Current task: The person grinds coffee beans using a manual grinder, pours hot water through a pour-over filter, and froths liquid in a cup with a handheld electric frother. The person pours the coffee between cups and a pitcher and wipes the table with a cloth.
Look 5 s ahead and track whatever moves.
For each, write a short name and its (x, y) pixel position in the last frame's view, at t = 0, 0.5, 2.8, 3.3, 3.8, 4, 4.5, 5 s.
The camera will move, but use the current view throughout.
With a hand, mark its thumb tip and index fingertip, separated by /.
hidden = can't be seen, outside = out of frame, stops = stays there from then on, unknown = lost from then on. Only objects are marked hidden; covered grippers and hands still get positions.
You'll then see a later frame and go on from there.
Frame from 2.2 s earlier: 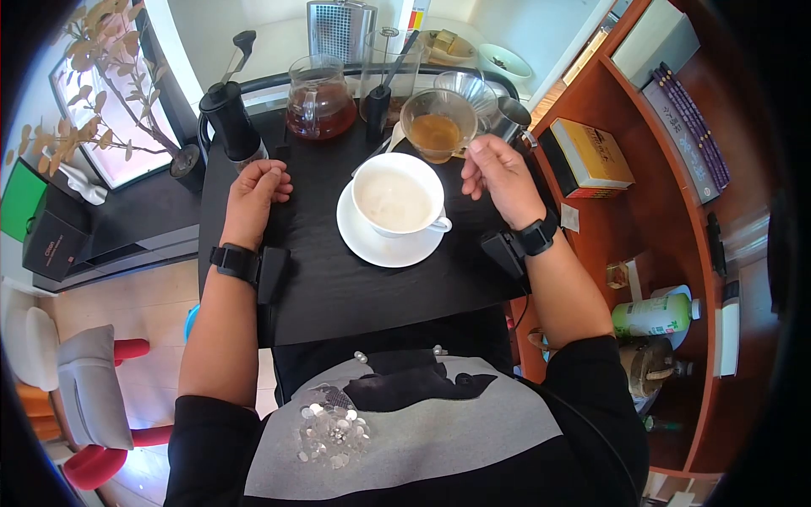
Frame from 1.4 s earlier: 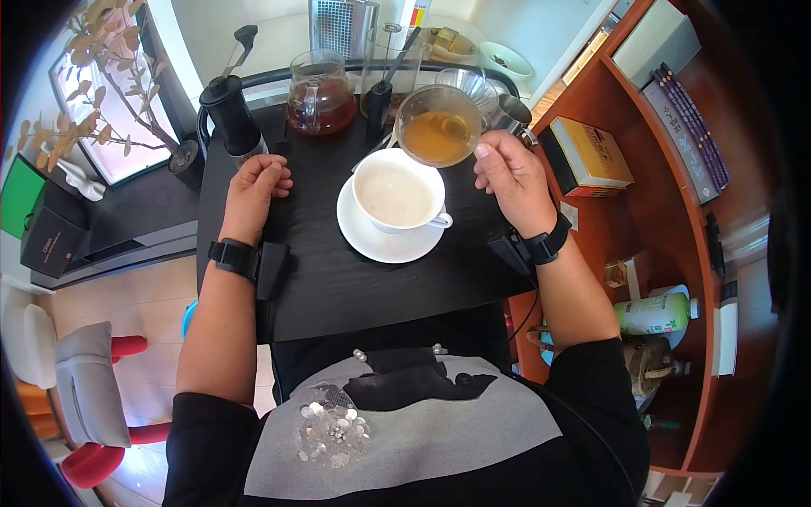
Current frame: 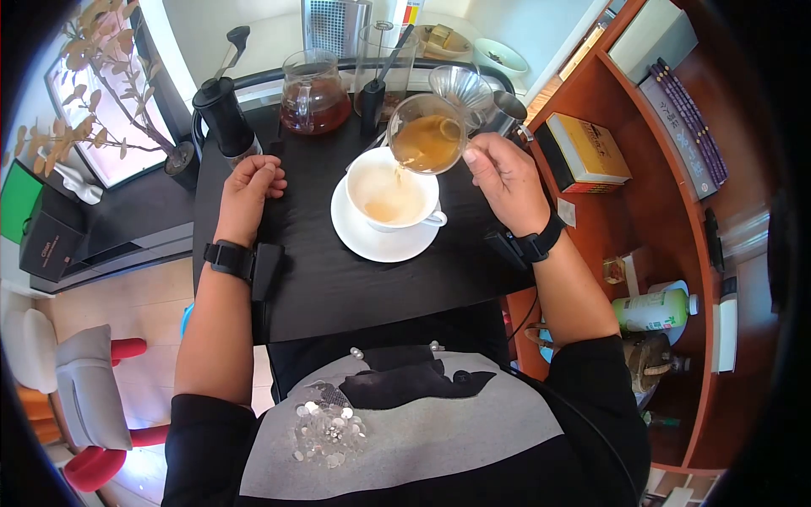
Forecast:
clear glass cup with handle: (427, 133) (427, 135) (458, 121) (469, 105) (436, 128) (428, 137) (430, 120) (497, 127)
right hand: (469, 155)/(472, 154) (468, 155)/(473, 153) (501, 132)/(488, 147) (520, 119)/(503, 136) (485, 149)/(490, 146) (474, 160)/(482, 149) (472, 162)/(482, 144) (540, 143)/(524, 154)

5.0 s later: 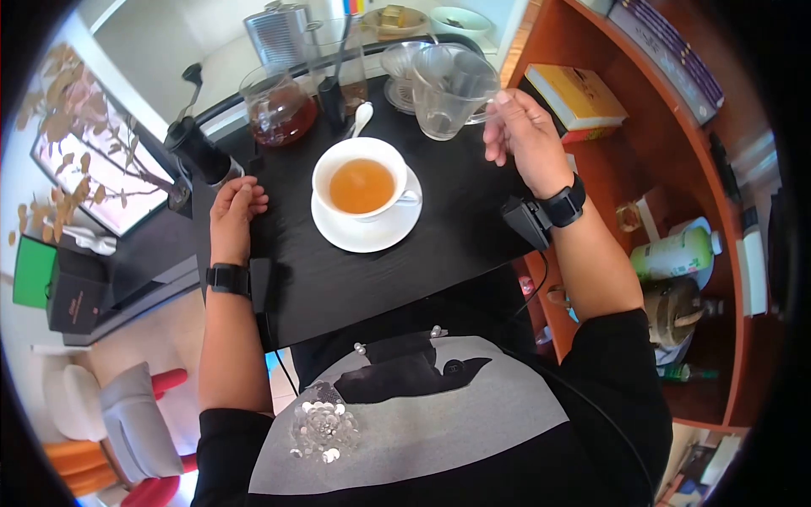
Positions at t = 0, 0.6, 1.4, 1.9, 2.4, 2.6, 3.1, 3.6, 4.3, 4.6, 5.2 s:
clear glass cup with handle: (452, 91) (477, 118) stops
beige wiping cloth: hidden hidden hidden hidden hidden (552, 344) (544, 226) (394, 183) (383, 144) (415, 166) (364, 136)
left hand: (247, 185)/(256, 181) (229, 187)/(237, 179) (211, 179)/(217, 173) (293, 212)/(293, 213) (318, 217)/(312, 212) (312, 219)/(304, 214) (261, 263)/(258, 252) (255, 321)/(250, 305) stops
right hand: (499, 96)/(487, 112) (510, 129)/(500, 143) (544, 305)/(539, 309) (559, 336)/(563, 330) (565, 346)/(566, 345) (568, 347)/(568, 350) (564, 247)/(564, 240) (415, 219)/(399, 195) (396, 166)/(381, 145) (426, 199)/(414, 168) (368, 172)/(362, 140)

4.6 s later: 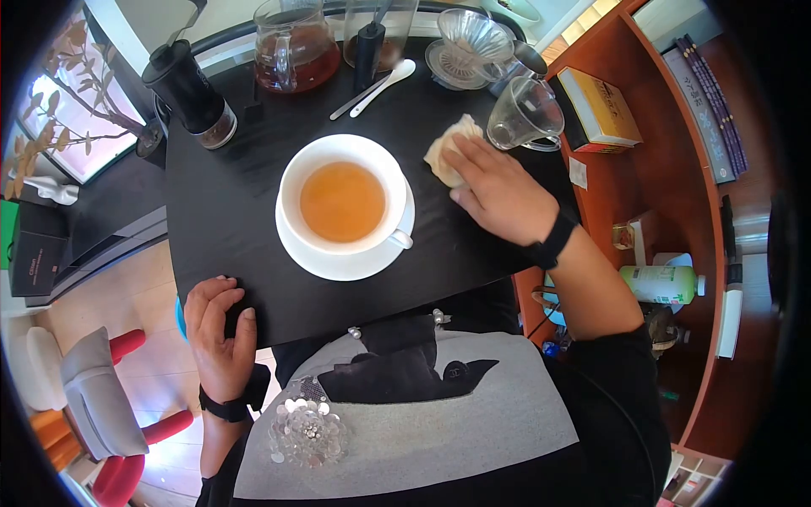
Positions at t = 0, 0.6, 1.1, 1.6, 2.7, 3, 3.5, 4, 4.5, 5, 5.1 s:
beige wiping cloth: (454, 150) (398, 101) (420, 104) (458, 153) (557, 346) hidden hidden hidden hidden hidden hidden
left hand: (239, 313)/(236, 298) (239, 313)/(235, 298) (238, 311)/(235, 298) (244, 312)/(239, 298) (275, 245)/(276, 229) (283, 230)/(288, 218) (284, 167)/(292, 148) (266, 114)/(276, 112) (264, 113)/(274, 114) unknown
right hand: (460, 189)/(451, 151) (395, 144)/(391, 105) (414, 137)/(414, 103) (456, 192)/(457, 158) (552, 350)/(552, 344) (535, 333)/(535, 326) (639, 219)/(601, 193) (562, 74)/(561, 74) (497, 64)/(510, 70) (497, 67)/(507, 68) (531, 73)/(535, 67)

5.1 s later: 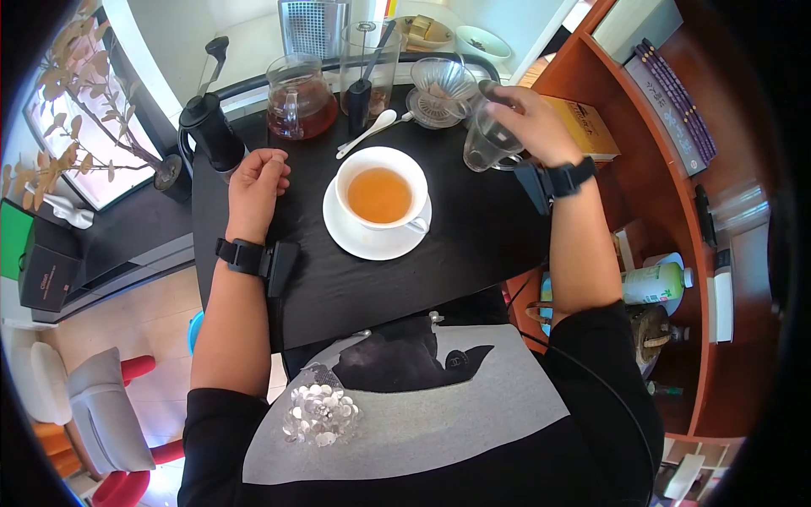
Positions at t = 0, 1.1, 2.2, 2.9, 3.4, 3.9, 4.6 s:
clear glass cup with handle: (492, 138) (492, 139) (474, 147) (454, 152) (411, 132) (392, 113) (392, 113)
white ceramic teacup: (380, 189) (380, 189) (380, 189) (380, 189) (359, 185) (401, 180) (401, 180)
white ceramic saucer: (376, 213) (376, 213) (376, 213) (384, 206) (361, 211) (390, 202) (390, 202)
stainless steel gooseneck pitcher: (485, 94) (485, 94) (485, 94) (485, 94) (485, 94) (489, 109) (498, 146)
left hand: (279, 156)/(286, 155) (326, 190)/(335, 190) (327, 190)/(338, 191) (334, 207)/(337, 206) (316, 204)/(310, 205) (326, 209)/(322, 209) (342, 220)/(346, 209)
right hand: (491, 110)/(497, 103) (516, 162)/(523, 140) (505, 164)/(499, 167) (490, 145)/(477, 142) (447, 121)/(439, 122) (517, 111)/(525, 108) (518, 162)/(516, 174)

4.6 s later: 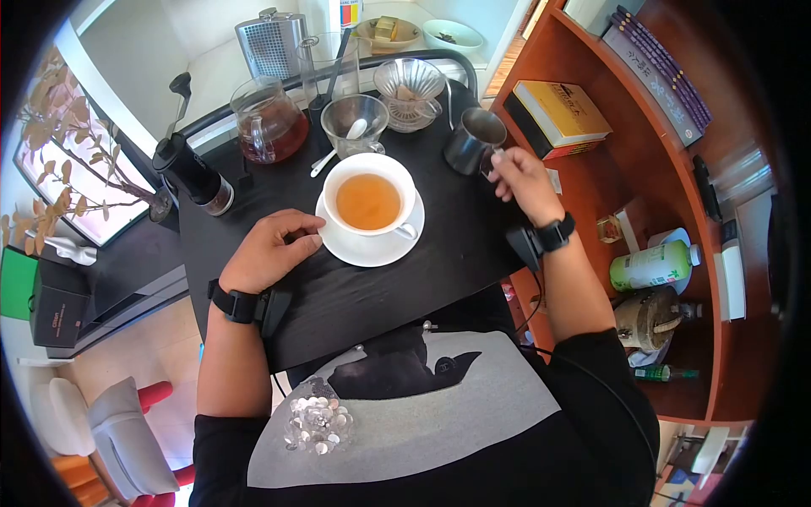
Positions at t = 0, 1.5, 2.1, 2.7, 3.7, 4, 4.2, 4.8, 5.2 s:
white ceramic teacup: (369, 195) (369, 195) (369, 195) (372, 191) (359, 192) (356, 187) (351, 186) (353, 149) (410, 125)
stainless steel gooseneck pitcher: (475, 141) (469, 181) stops
left hand: (316, 241)/(320, 228) (423, 258)/(421, 225) (377, 244)/(382, 238) (413, 253)/(406, 246) (364, 253)/(343, 254) (348, 233)/(341, 235) (314, 211)/(324, 217) (301, 168)/(320, 186) (369, 117)/(376, 138)
right hand: (497, 156)/(496, 168) (535, 208)/(523, 214) (539, 204)/(525, 209) (538, 189)/(526, 195) (539, 194)/(526, 199) unknown

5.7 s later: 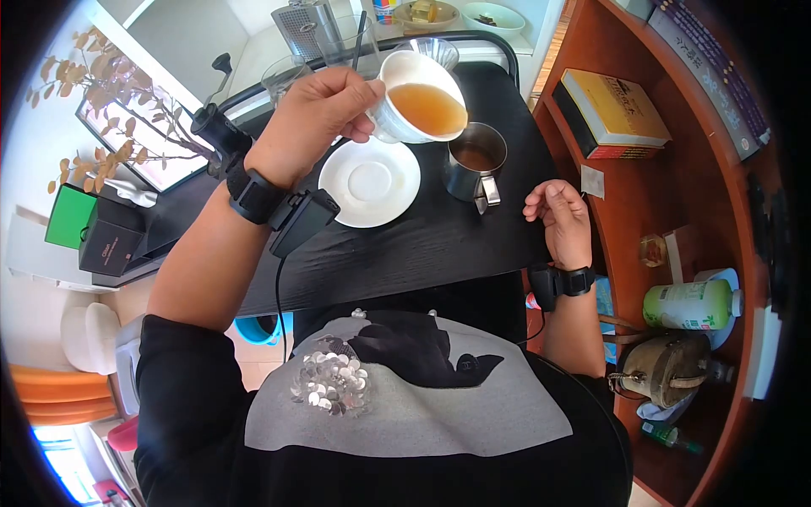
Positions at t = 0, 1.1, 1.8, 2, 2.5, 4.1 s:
white ceramic teacup: (419, 98) (436, 89) (462, 93) (449, 89) (341, 138) (356, 159)
left hand: (375, 84)/(376, 103) (418, 78)/(398, 77) (443, 106)/(425, 91) (414, 88)/(398, 84) (297, 156)/(310, 167) (312, 190)/(329, 196)

